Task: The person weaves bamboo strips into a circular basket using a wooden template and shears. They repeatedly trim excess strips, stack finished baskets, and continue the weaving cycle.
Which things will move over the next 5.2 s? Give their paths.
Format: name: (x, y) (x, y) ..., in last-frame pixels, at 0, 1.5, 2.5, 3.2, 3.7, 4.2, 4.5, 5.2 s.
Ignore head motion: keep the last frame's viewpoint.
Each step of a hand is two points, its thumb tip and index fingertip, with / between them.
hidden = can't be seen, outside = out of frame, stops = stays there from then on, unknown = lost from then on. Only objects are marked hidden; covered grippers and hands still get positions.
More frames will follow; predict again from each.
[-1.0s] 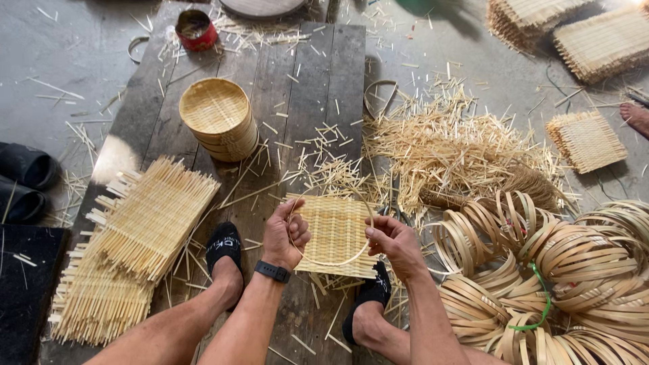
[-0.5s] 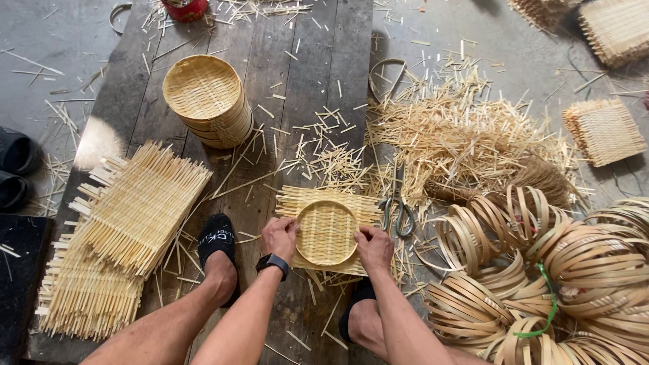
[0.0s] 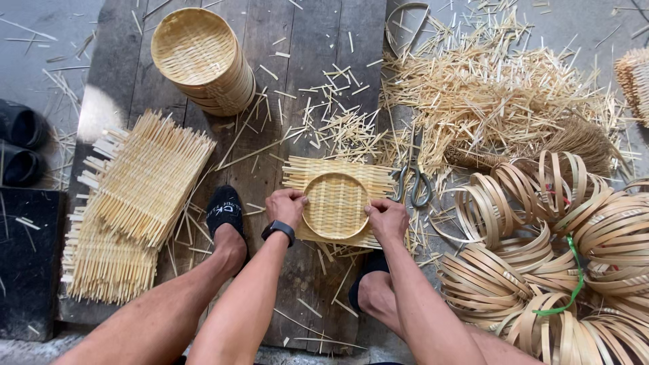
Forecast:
thin bamboo hoop: (336, 206) (345, 211) (347, 199) (344, 206) (341, 207) (340, 207) (340, 214) (343, 216)
woven bamboo mat: (338, 203) (338, 199) (352, 183) (347, 194) (345, 196) (345, 196) (342, 204) (351, 221)
left hand: (303, 199)/(302, 195) (310, 194)/(309, 192) (342, 173)/(343, 172) (343, 171)/(338, 177) (341, 172)/(336, 178) (319, 174)/(311, 169) (315, 190)/(312, 194) (348, 199)/(343, 182)
right hand: (368, 208)/(372, 203) (373, 207)/(380, 199) (324, 226)/(329, 189) (351, 176)/(348, 174) (353, 171)/(348, 189) (331, 172)/(334, 181) (323, 174)/(331, 184) (431, 196)/(442, 199)

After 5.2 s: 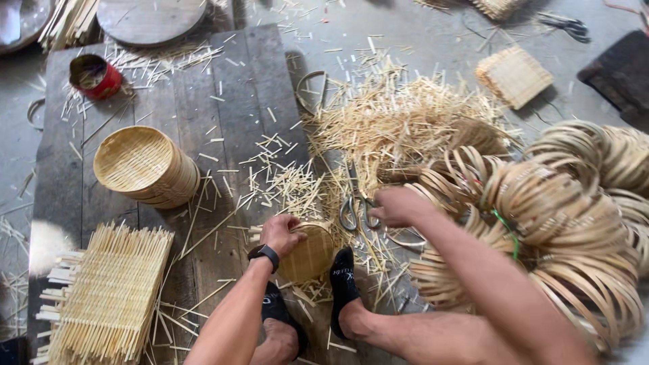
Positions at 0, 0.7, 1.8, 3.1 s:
woven bamboo mat: (304, 253) (312, 250) (310, 241) (309, 235)
metal shears: (356, 201) (356, 201) (352, 234) (344, 223)
left hand: (304, 234)/(296, 221) (321, 254)/(292, 229) (324, 252)/(298, 224) (323, 258)/(300, 219)
right hand: (369, 210)/(381, 209) (368, 226)/(378, 215) (364, 239)/(371, 236) (357, 236)/(364, 224)

